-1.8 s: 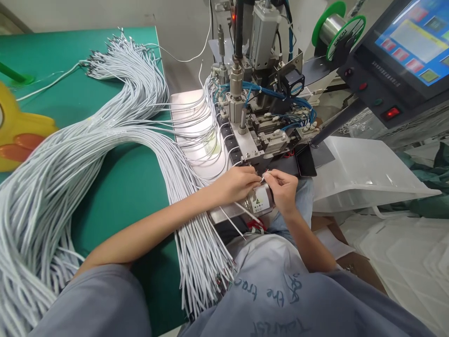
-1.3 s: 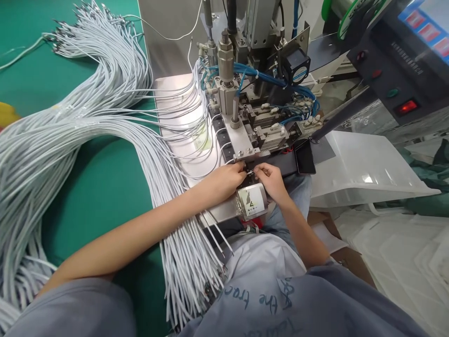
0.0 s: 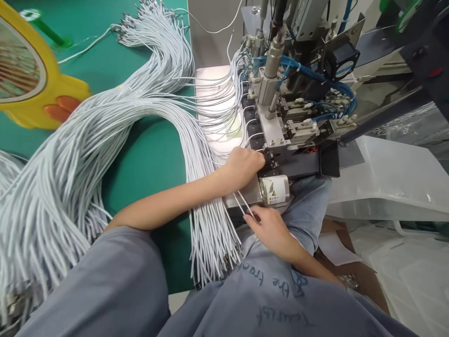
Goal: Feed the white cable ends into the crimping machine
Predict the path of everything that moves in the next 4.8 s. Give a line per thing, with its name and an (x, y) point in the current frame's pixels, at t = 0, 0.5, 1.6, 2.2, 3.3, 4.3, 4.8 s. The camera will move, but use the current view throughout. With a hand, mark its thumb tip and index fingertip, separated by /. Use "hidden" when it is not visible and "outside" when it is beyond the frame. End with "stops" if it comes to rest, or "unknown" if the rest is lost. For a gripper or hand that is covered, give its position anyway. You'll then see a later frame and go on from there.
white cable: (263, 156) (254, 152) hidden hidden hidden hidden hidden
white cable: (248, 207) (291, 177) (286, 168) (277, 159) (270, 162) (254, 151) hidden
white cable: (240, 205) (240, 205) (240, 205) (240, 205) (240, 205) (291, 171) (296, 170)
left hand: (252, 162)/(254, 166) (287, 177)/(288, 179) (273, 168)/(274, 173) (265, 166)/(265, 170) (253, 166)/(252, 172) (283, 171)/(283, 170) (284, 169)/(288, 173)
right hand: (250, 214)/(251, 220) (287, 180)/(289, 177) (289, 169)/(285, 176) (286, 162)/(281, 168) (277, 156)/(280, 167) (292, 169)/(298, 163) (294, 168)/(297, 162)

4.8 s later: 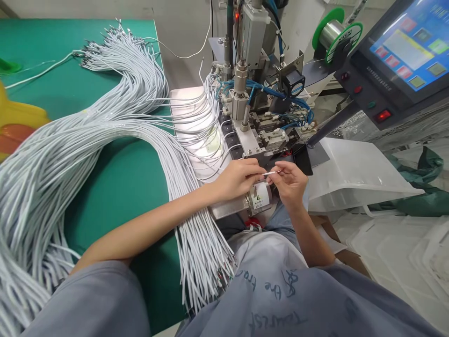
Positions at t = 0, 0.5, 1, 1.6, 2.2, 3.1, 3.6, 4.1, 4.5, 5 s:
white cable: (269, 173) (266, 173) (266, 175) (262, 170) (256, 164) (254, 166) hidden hidden hidden hidden
white cable: hidden hidden hidden hidden hidden hidden (220, 232) (243, 207) (267, 171) (267, 174)
left hand: (263, 174)/(268, 178) (263, 174)/(268, 177) (261, 176)/(263, 180) (256, 175)/(255, 180) (244, 178)/(251, 174) (236, 179)/(236, 184) (230, 168)/(233, 171) (258, 176)/(252, 181) (260, 174)/(264, 176) (259, 176)/(268, 179)
right hand: (272, 173)/(274, 167) (269, 172)/(265, 171) (269, 172)/(265, 176) (265, 169)/(263, 178) (259, 166)/(260, 172) (258, 164)/(262, 173) (226, 230)/(222, 232) (247, 208)/(243, 215) (270, 169)/(269, 168) (270, 173)/(268, 178)

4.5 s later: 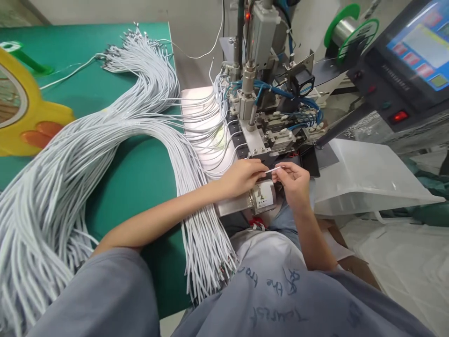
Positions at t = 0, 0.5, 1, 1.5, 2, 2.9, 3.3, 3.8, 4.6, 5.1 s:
white cable: (272, 170) (272, 174) (270, 173) (270, 172) (266, 173) (262, 169) (262, 169) (261, 168) (256, 171) hidden
left hand: (265, 173)/(269, 175) (263, 175)/(272, 179) (260, 176)/(268, 181) (260, 174)/(265, 176) (262, 175)/(262, 181) (248, 177)/(257, 172) (249, 176)/(257, 173) (250, 175)/(257, 173) (241, 175)/(242, 180) (235, 166)/(237, 170)
right hand: (275, 169)/(274, 167) (275, 173)/(273, 177) (274, 171)/(271, 175) (273, 169)/(269, 175) (270, 167)/(267, 175) (264, 167)/(263, 170) (264, 168)/(264, 171) (264, 166)/(264, 168) (273, 166)/(274, 173) (215, 210)/(214, 203)

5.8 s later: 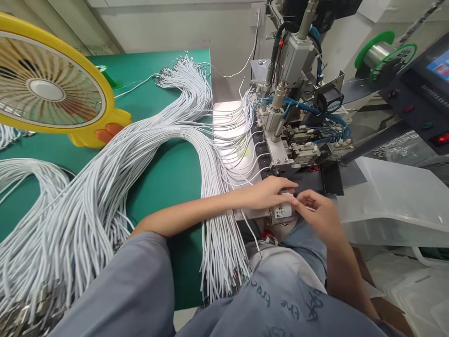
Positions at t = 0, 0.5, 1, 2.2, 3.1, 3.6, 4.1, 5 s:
white cable: (295, 198) (298, 190) (296, 189) (283, 178) (283, 178) (281, 177) hidden hidden
white cable: (251, 231) (251, 231) (251, 231) hidden hidden hidden hidden (301, 185)
left hand: (299, 202)/(302, 191) (294, 192)/(291, 196) (293, 190)/(296, 195) (270, 182)/(272, 184) (270, 183)/(279, 180) (268, 182)/(274, 182) (259, 174)/(261, 178) (293, 189)/(298, 192)
right hand: (290, 202)/(294, 207) (306, 188)/(299, 188) (300, 190)/(296, 192) (291, 177)/(287, 180) (285, 175)/(285, 182) (283, 175)/(288, 183) (283, 198)/(278, 204) (302, 188)/(300, 188)

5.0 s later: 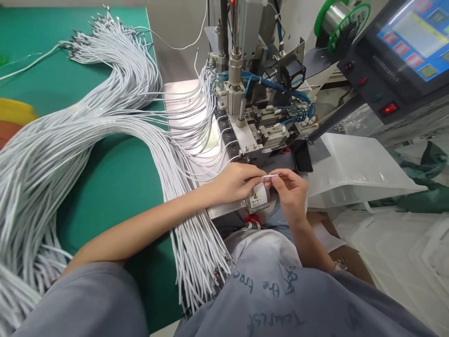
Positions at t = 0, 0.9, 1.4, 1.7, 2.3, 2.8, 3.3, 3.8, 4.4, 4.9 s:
white cable: (268, 176) (265, 175) (262, 175) (256, 165) (253, 164) (252, 164) (251, 164) (247, 165) hidden hidden
white cable: hidden hidden hidden hidden hidden hidden hidden hidden (220, 217) (266, 178)
left hand: (263, 179)/(269, 181) (262, 179)/(266, 182) (260, 179)/(259, 185) (244, 173)/(246, 174) (241, 175)/(248, 170) (242, 175)/(251, 170) (242, 175)/(249, 170) (231, 173)/(233, 178) (233, 167)/(234, 174) (264, 182)/(265, 184)
right hand: (270, 177)/(269, 177) (269, 174)/(264, 177) (266, 171)/(265, 181) (264, 166)/(260, 169) (257, 165)/(258, 171) (257, 167)/(259, 171) (256, 163)/(260, 171) (266, 164)/(266, 174) (226, 225)/(224, 233) (266, 182)/(269, 178)

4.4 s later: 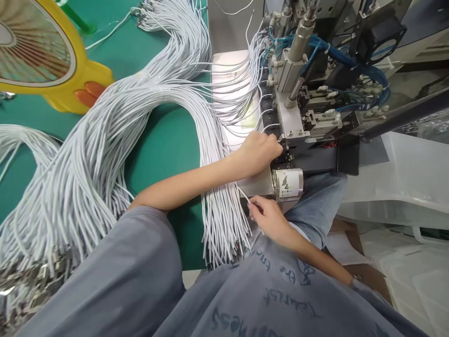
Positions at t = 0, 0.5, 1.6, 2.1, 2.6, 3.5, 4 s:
white cable: (245, 196) (304, 168) (302, 162) (298, 160) (291, 153) stops
left hand: (269, 149)/(267, 157) (301, 172)/(301, 174) (291, 162)/(292, 171) (284, 160)/(285, 166) (274, 157)/(277, 160) (276, 159)/(283, 158) (275, 159)/(283, 157)
right hand: (250, 204)/(247, 211) (303, 172)/(308, 169) (304, 162)/(300, 169) (303, 161)/(302, 174) (299, 154)/(293, 158) (293, 155)/(292, 159) (291, 152)/(292, 157)

